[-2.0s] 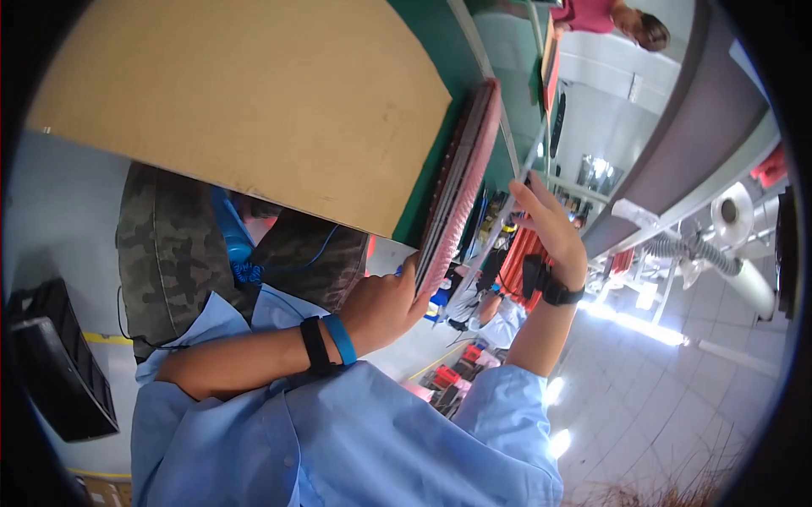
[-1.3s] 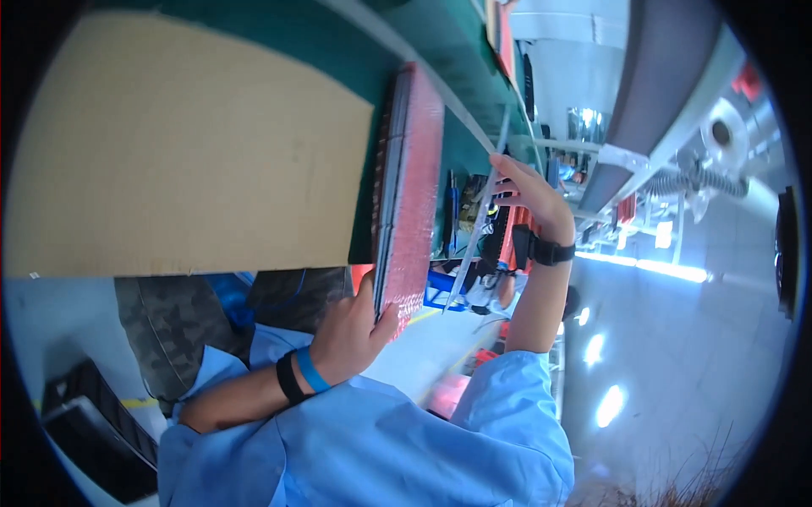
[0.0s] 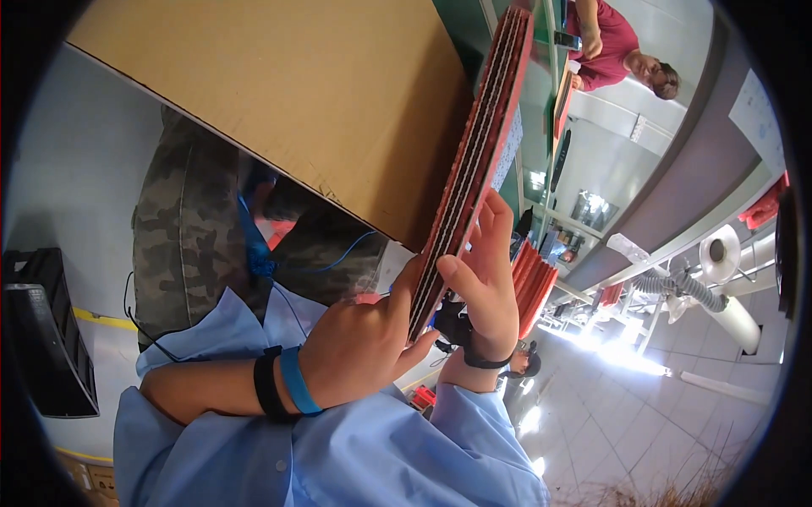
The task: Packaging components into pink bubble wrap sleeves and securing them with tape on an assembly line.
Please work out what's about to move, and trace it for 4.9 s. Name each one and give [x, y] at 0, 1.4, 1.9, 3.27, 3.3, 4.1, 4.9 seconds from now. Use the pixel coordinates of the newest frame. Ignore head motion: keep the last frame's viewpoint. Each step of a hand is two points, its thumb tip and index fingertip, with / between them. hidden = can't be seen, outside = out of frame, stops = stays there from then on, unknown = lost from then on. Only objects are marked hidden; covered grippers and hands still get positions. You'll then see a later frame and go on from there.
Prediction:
stack of circuit boards in pink bubble wrap: [472, 171] [440, 155] [424, 158] [386, 170] [388, 169] [376, 157] [363, 154]
left hand: [424, 331]/[414, 255] [411, 324]/[387, 249] [365, 297]/[366, 231] [319, 269]/[323, 238] [320, 267]/[323, 237] [310, 273]/[313, 240] [302, 280]/[303, 244]
right hand: [436, 263]/[479, 186] [401, 240]/[458, 176] [483, 299]/[505, 235] [490, 277]/[520, 260] [498, 269]/[532, 259] [469, 259]/[472, 251] [485, 271]/[487, 263]

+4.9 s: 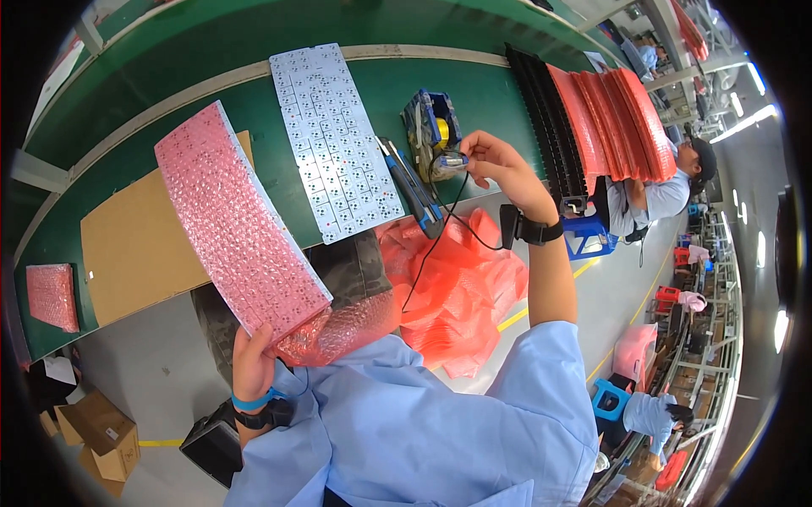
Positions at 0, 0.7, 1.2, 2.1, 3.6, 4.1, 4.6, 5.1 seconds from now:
white keyboard circuit board: [332, 142] [332, 142] [332, 142] [332, 142] [332, 142] [332, 142] [338, 123] [246, 174]
blue tape dispenser with yellow tape: [433, 134] [433, 134] [433, 134] [461, 135] [504, 142] stops
long pink bubble wrap strip: [444, 292] [444, 292] [444, 292] [444, 292] [457, 318] [428, 334] stops
right hand: [469, 167]/[463, 158] [462, 163]/[466, 157] [483, 230]/[488, 224] [459, 159]/[490, 130] [354, 330]/[353, 319] [369, 248]/[390, 213] [344, 213]/[389, 156] [260, 285]/[291, 207]

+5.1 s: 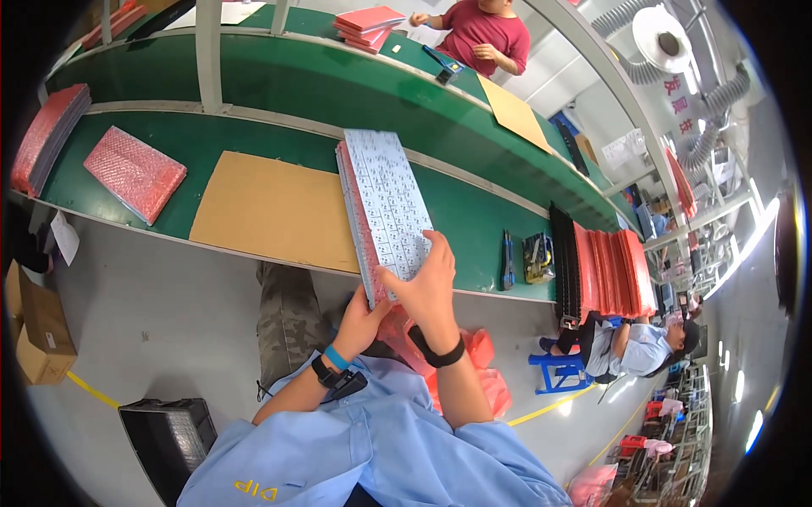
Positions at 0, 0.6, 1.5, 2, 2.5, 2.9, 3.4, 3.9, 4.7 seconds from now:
stack of circuit boards in pink bubble wrap: [359, 228] [368, 222] [368, 260] [434, 220] [530, 176] [555, 181] [573, 225] [572, 228] [563, 197]
white keyboard circuit board: [388, 205] [384, 219] [373, 266] [436, 228] [516, 175] [549, 192] [577, 248] [577, 246] [565, 206]
long pink bubble wrap strip: [472, 374] [472, 374] [472, 374] [472, 374] [468, 356] [473, 359] [473, 360] [466, 362] [466, 366]
left hand: [388, 296]/[383, 277] [395, 307]/[387, 277] [349, 343]/[351, 319] [379, 324]/[382, 304] [423, 312]/[420, 301] [440, 310]/[437, 295] [459, 284]/[461, 261] [476, 279]/[485, 259] [470, 282]/[479, 274]
right hand: [386, 270]/[433, 234] [373, 283]/[415, 243] [397, 194]/[402, 171] [483, 171]/[477, 163] [565, 160]/[571, 147] [607, 193]/[617, 175] [650, 219]/[656, 190] [652, 213]/[654, 184] [635, 178]/[634, 153]

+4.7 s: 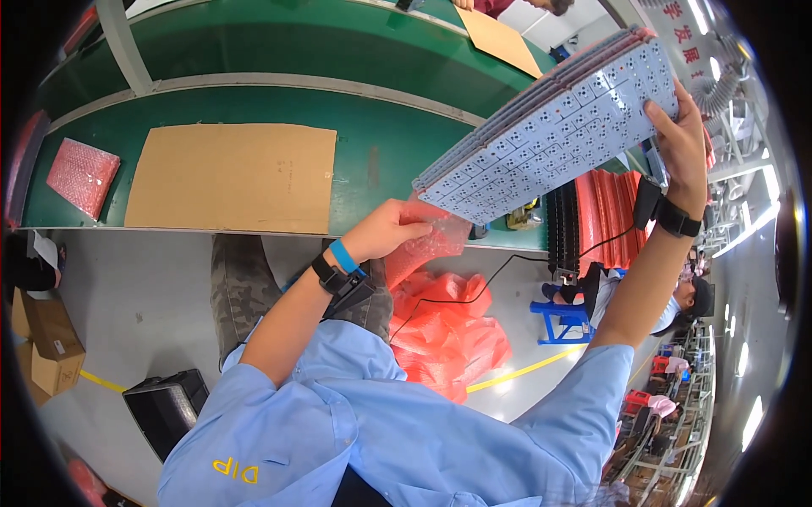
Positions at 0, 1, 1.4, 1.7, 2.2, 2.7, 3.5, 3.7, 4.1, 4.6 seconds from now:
stack of circuit boards in pink bubble wrap: [548, 120] [520, 121] [521, 91] [448, 169] [414, 206] [420, 205] [434, 213] [416, 204] [413, 199] [400, 138]
white keyboard circuit board: [556, 134] [526, 129] [526, 99] hidden hidden hidden hidden hidden hidden hidden
long pink bubble wrap strip: [441, 327] [446, 322] [448, 324] [444, 329] [453, 342] [453, 342] [453, 342] [453, 342] [454, 338] [435, 331]
left hand: [430, 231]/[443, 221] [406, 236]/[415, 219] [416, 267]/[422, 254] [404, 272]/[411, 258] [381, 247]/[391, 236] [400, 268]/[395, 252] [408, 272]/[401, 253] [385, 262]/[390, 243] [358, 224]/[381, 224] [352, 183]/[365, 170]
right hand: [648, 101]/[643, 69] [605, 88]/[598, 65] [575, 98]/[591, 77] [489, 213]/[488, 198] [413, 292]/[413, 270] [410, 137]/[457, 116] [422, 127]/[459, 123] [473, 173]/[479, 169] [408, 273]/[401, 267] [387, 367]/[392, 368]

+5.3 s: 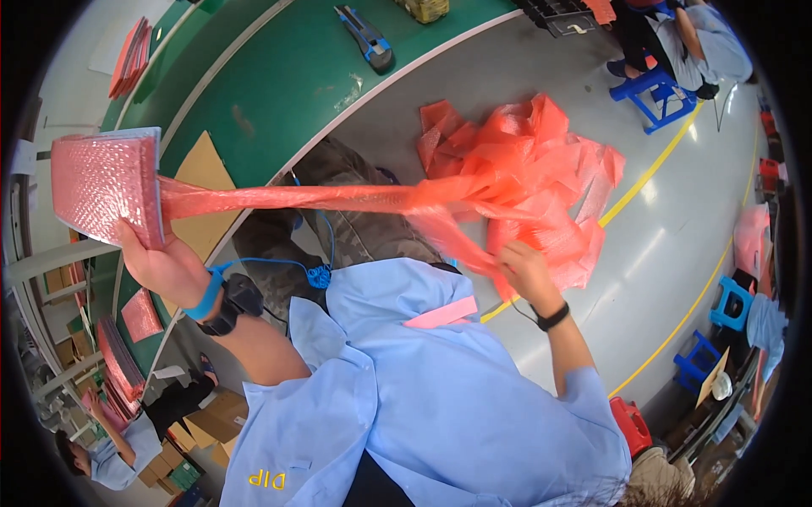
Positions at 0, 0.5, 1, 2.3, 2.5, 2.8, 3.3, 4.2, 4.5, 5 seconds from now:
stack of circuit boards in pink bubble wrap: [112, 184] [97, 225] [141, 209] [209, 169] [219, 165] [212, 172] [205, 176] [214, 174] [212, 173] [207, 172]
long pink bubble wrap strip: [518, 188] [525, 204] [500, 180] [486, 171] [490, 168] [488, 167] [495, 171] [493, 174] [488, 167] [486, 163]
left hand: [116, 228]/[125, 199] [110, 266]/[112, 240] [153, 288]/[155, 253] [237, 204]/[225, 200] [238, 231]/[235, 223] [244, 228]/[272, 190] [253, 207]/[273, 191] [262, 214]/[292, 190] [258, 227]/[290, 190] [277, 211]/[291, 193]
right hand: [502, 267]/[504, 262] [582, 272]/[581, 258] [243, 292]/[232, 275] [368, 253]/[366, 251] [375, 254]/[373, 252] [398, 275]/[396, 270] [465, 266]/[469, 259] [312, 185]/[312, 152] [312, 181]/[309, 146] [313, 186]/[308, 157]

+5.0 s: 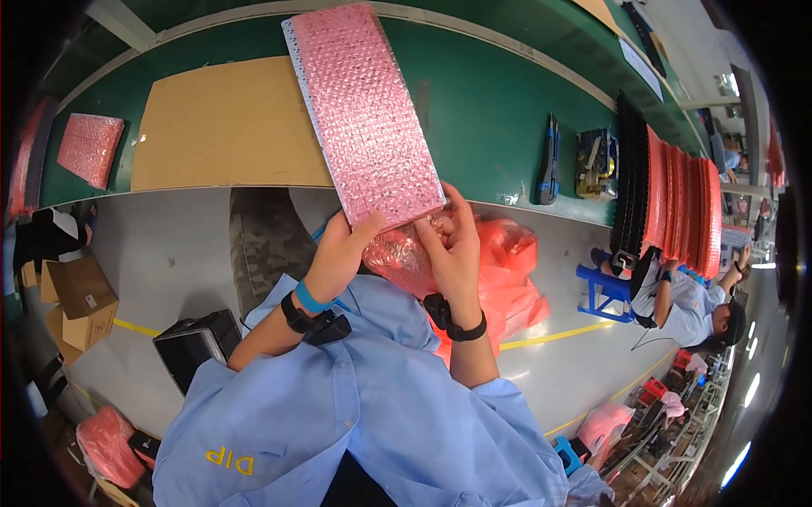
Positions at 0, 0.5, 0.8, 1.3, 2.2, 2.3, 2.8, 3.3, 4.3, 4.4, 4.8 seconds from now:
stack of circuit boards in pink bubble wrap: [362, 117] [429, 113] [470, 86] [470, 77] [452, 91] [449, 87] [454, 90] stops
long pink bubble wrap strip: [495, 279] [500, 281] [514, 280] [487, 284] stops
left hand: [372, 212]/[386, 201] [416, 204]/[423, 190] [445, 159]/[453, 155] [373, 206]/[377, 135] [439, 32]/outside [433, 30]/outside [410, 18]/[412, 2] [424, 25]/[427, 7] [425, 25]/outside stops
right hand: [420, 223]/[431, 194] [433, 251]/[436, 226] [460, 206]/[464, 188] [477, 252]/[492, 223] [455, 28]/[473, 21] [455, 21]/[468, 15] [430, 2]/[446, 7] outside/[430, 0] [472, 19]/[483, 26] [471, 20]/[482, 26] [478, 24]/[484, 29]

